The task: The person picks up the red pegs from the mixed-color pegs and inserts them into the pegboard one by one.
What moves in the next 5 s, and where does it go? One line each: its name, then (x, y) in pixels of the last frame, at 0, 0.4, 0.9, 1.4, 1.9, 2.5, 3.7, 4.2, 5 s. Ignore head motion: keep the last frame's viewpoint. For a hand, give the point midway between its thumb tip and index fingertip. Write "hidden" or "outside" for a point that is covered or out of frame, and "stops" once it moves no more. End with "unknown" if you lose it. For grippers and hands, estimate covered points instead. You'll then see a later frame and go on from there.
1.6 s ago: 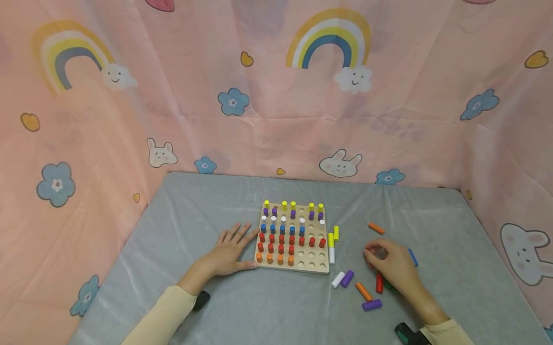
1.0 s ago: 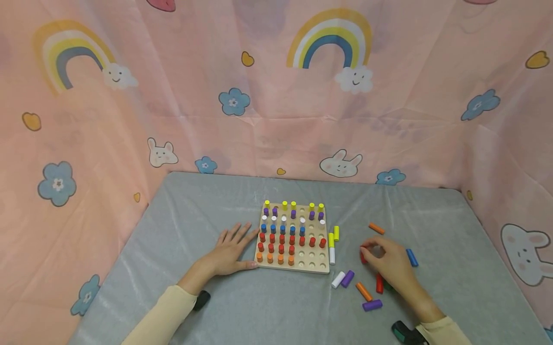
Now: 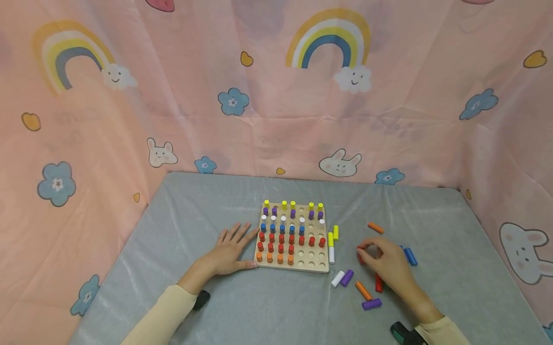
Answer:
red peg: (360, 256) (353, 253) (335, 246) (320, 246) (309, 248) (302, 250) stops
right hand: (365, 249) (358, 246) (346, 243) (330, 240) (316, 243) (309, 247) (319, 249) (350, 247) (385, 253)

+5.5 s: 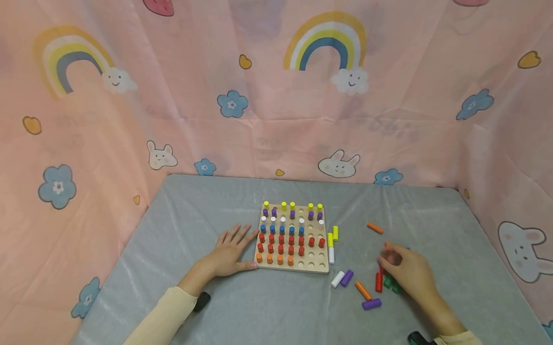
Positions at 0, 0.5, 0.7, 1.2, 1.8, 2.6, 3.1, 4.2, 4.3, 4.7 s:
red peg: (382, 265) (376, 260) (373, 256) (362, 247) (344, 241) (325, 242) (315, 245) (312, 249) stops
right hand: (386, 255) (378, 254) (375, 251) (364, 245) (348, 241) (329, 242) (320, 244) (317, 250) stops

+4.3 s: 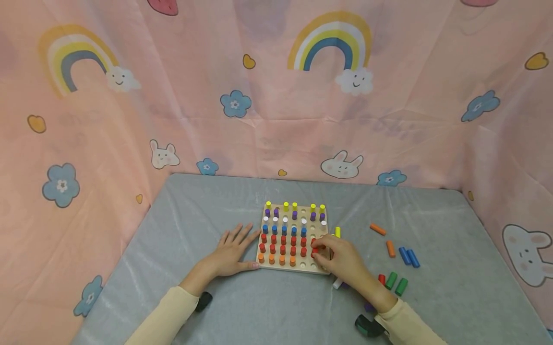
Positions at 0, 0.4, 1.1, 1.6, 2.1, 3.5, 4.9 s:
red peg: (382, 280) (382, 280) (382, 280) (382, 280) (382, 280) (382, 281) (346, 256)
right hand: (319, 251) (320, 251) (351, 249) (376, 258) (379, 268) (377, 264) (348, 247)

